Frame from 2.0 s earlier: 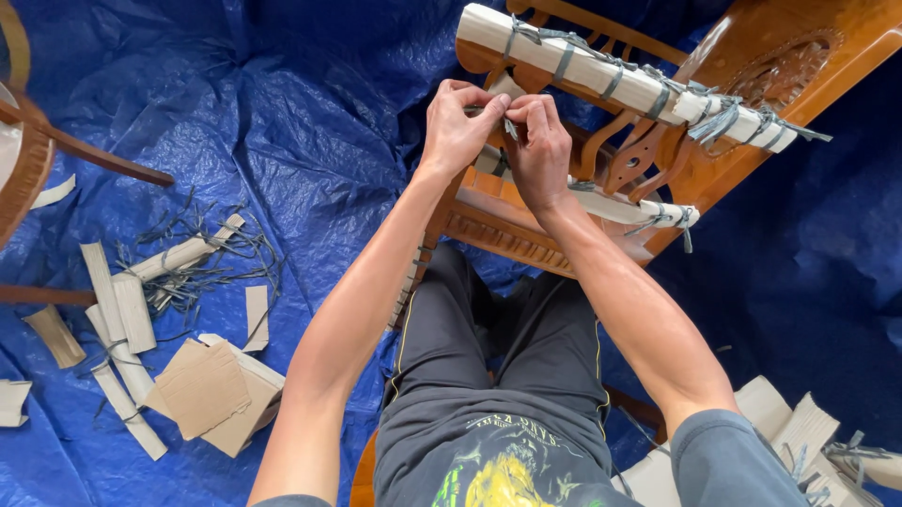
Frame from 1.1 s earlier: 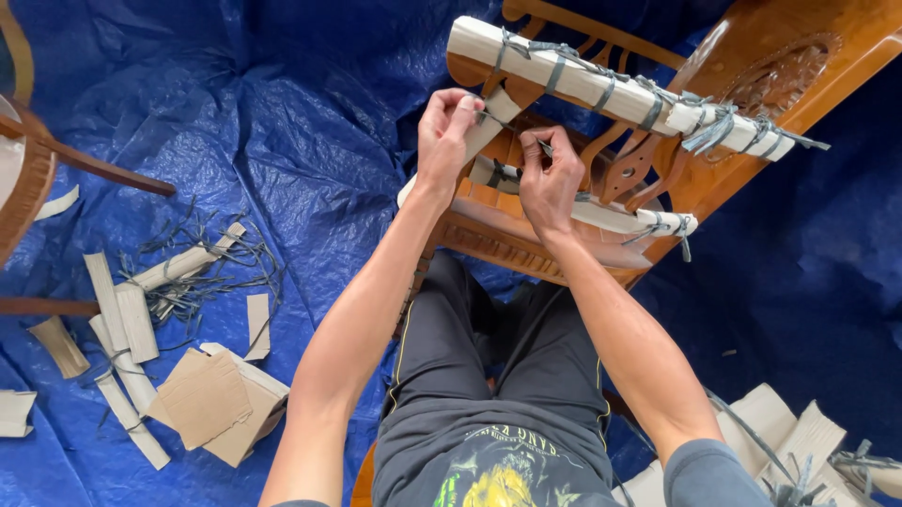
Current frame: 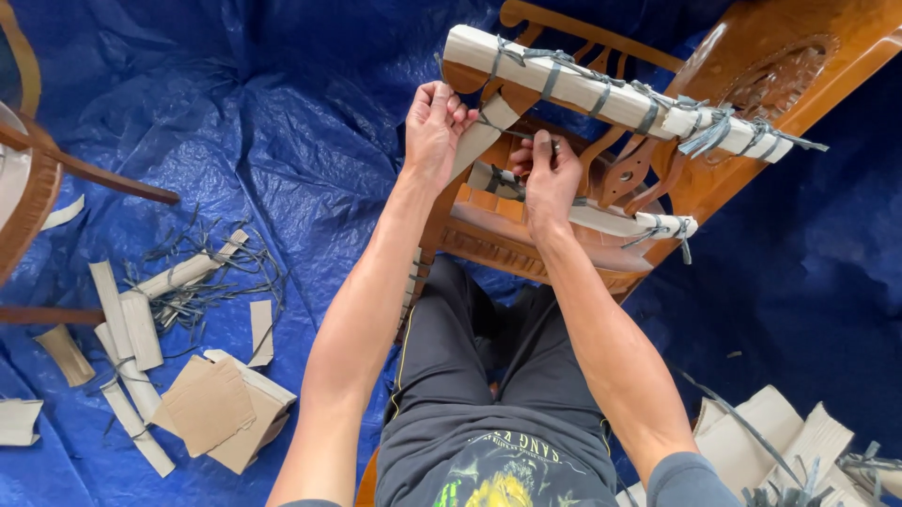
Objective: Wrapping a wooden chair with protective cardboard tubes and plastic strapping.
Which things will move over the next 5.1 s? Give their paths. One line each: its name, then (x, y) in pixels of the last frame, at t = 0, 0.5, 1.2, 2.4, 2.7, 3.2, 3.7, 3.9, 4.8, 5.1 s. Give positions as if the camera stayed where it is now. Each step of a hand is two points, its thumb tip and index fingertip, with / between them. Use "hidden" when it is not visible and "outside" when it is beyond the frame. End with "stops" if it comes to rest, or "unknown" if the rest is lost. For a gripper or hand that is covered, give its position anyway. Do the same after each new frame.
dark grey plastic strap: (499, 128) (495, 127) (483, 118) (485, 109) (487, 112) (480, 115) (479, 118) (480, 118) (477, 108) (481, 108)
left hand: (444, 85)/(448, 93) (444, 87)/(450, 94) (439, 90)/(444, 96) (472, 121)/(477, 102) (483, 125)/(485, 107) (482, 121)/(478, 114) (480, 126)/(473, 119) (480, 126)/(472, 121) (477, 124)/(475, 115) (475, 122)/(477, 109)
right hand: (538, 133)/(525, 144) (511, 137)/(509, 130) (491, 120)/(499, 122) (486, 109)/(496, 114) (490, 107)/(502, 111) (487, 121)/(488, 111) (486, 128)/(490, 124) (487, 124)/(491, 121) (482, 117)/(485, 109) (485, 112)/(490, 111)

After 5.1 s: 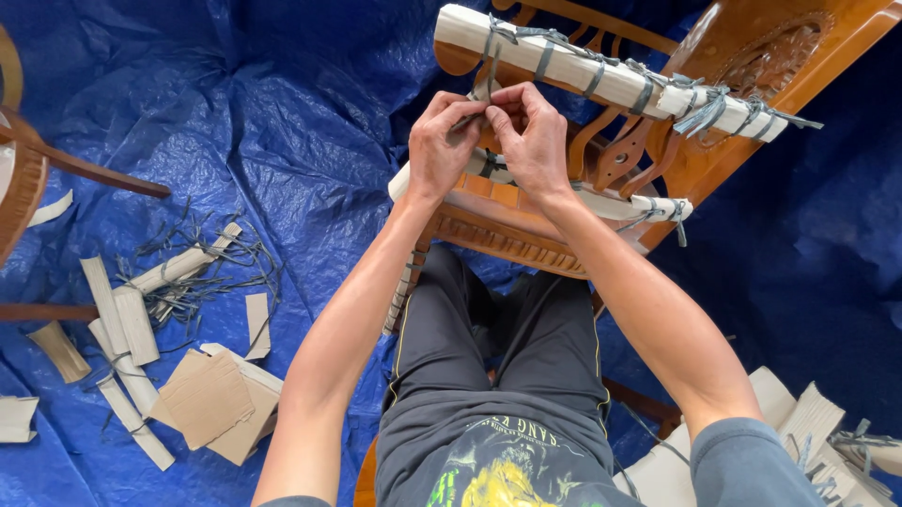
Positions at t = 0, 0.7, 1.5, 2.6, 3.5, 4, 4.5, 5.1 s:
bundle of dark grey plastic straps: hidden hidden hidden hidden (785, 498) outside outside (572, 350)
left hand: (479, 116)/(481, 102) (479, 116)/(477, 105) (478, 106)/(470, 98) (465, 107)/(460, 105) unknown
right hand: (489, 106)/(494, 104) (485, 114)/(489, 104) (488, 105)/(496, 104) (521, 93)/(529, 96) (697, 379)/(696, 370) outside outside (561, 365)/(559, 336)

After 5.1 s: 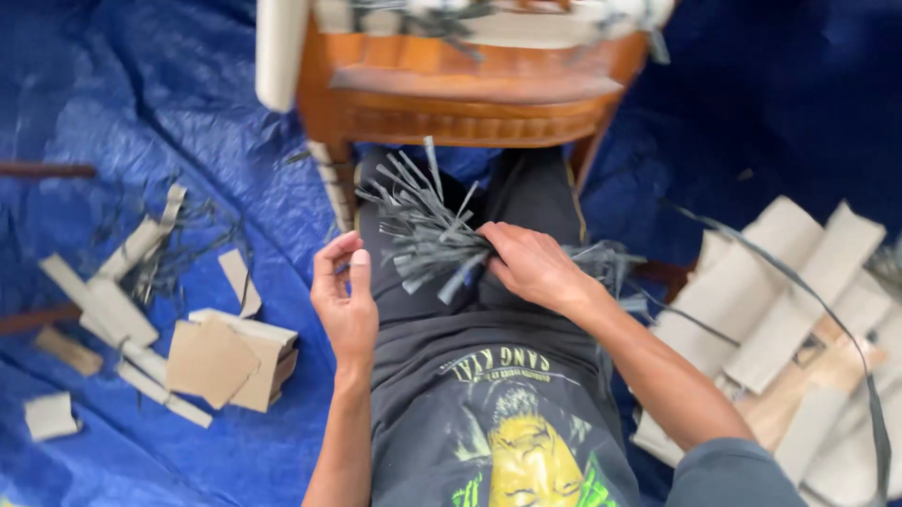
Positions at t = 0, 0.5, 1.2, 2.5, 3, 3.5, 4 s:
bundle of dark grey plastic straps: (486, 249) (465, 255) (469, 259) (451, 286) (554, 111) (647, 58) (623, 54)
dark grey plastic strap: hidden hidden hidden (308, 258) (336, 217) (301, 260) (306, 266)
left hand: (361, 253)/(356, 238) (340, 239)/(346, 231) (356, 226)/(360, 235) (222, 269)/(240, 262) (199, 276)/(222, 275) (214, 271)/(234, 273) (231, 266)/(244, 265)
right hand: (489, 266)/(481, 236) (468, 267)/(454, 243) (462, 272)/(452, 249) (446, 306)/(435, 264) (563, 126)/(560, 106) (615, 83)/(614, 55) (615, 104)/(617, 76)

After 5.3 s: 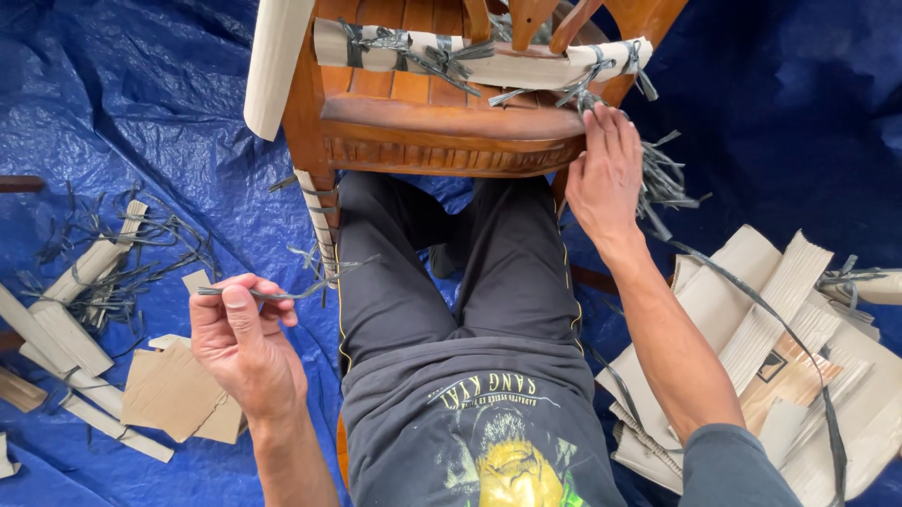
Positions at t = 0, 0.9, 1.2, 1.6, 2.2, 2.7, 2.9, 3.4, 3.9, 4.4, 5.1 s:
bundle of dark grey plastic straps: (620, 134) (470, 198) stops
dark grey plastic strap: (293, 294) (347, 277) (413, 204) (479, 53) (383, 20) outside outside outside (361, 40) (360, 66) (327, 55)
left hand: (231, 290)/(244, 290) (304, 264)/(317, 265) (370, 176)/(377, 174) (331, 13)/outside (378, 20)/outside outside outside (250, 0)/outside (338, 27)/(339, 6) (348, 33)/(349, 16) (343, 48)/(332, 36)
right hand: (585, 159)/(590, 115) (527, 189)/(524, 167) (433, 217)/(422, 231) (498, 65)/(483, 88) (398, 17)/outside (374, 10)/outside (374, 10)/outside (391, 18)/(393, 10) (398, 47)/(382, 54) (398, 186)/(382, 186) (354, 52)/(341, 33)

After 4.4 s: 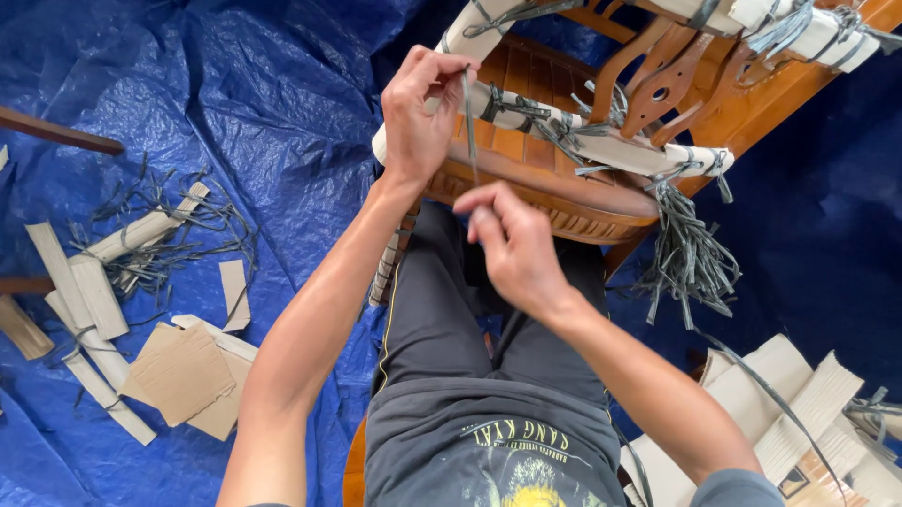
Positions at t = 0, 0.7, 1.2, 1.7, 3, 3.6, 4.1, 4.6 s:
dark grey plastic strap: (468, 106) (448, 92) (461, 74) (462, 72) (465, 75) (466, 79) (461, 76) (471, 67)
left hand: (465, 78)/(472, 65) (462, 89)/(457, 78) (482, 109)/(472, 104) (497, 98)/(484, 92) (432, 41)/(438, 49) (430, 46)/(436, 58) (427, 75)/(431, 80) (468, 65)/(465, 59)
right hand: (479, 212)/(464, 209) (470, 94)/(466, 77) (475, 85)/(481, 72) (471, 98)/(468, 87) (499, 97)/(507, 106) (487, 102)/(492, 94) (471, 79)/(475, 78) (467, 81)/(465, 63)

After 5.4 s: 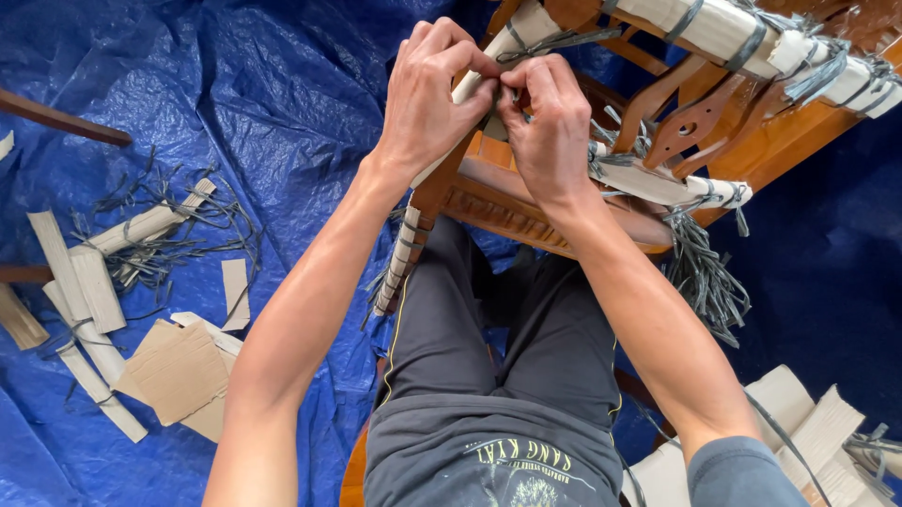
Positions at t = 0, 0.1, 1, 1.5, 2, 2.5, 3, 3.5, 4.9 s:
bundle of dark grey plastic straps: (696, 258) (696, 258) (696, 258) (696, 258) (696, 258) (696, 258) (689, 245) (627, 281) (593, 301)
dark grey plastic strap: (500, 79) (499, 77) (494, 72) (485, 79) (520, 101) stops
left hand: (490, 87)/(491, 74) (492, 83)/(486, 71) (480, 76)/(493, 54) (461, 56)/(462, 50) (658, 413)/(667, 400) (578, 421)/(646, 420) (543, 398)/(553, 379) (541, 332)/(544, 314) (526, 256)/(515, 239)
right hand: (504, 93)/(510, 80) (500, 85)/(511, 78) (500, 80)/(508, 78) (502, 94)/(517, 98) (533, 252)/(535, 250) (672, 278)/(678, 275) (623, 201)/(650, 185) (617, 296)/(630, 290) (576, 326)/(592, 311)

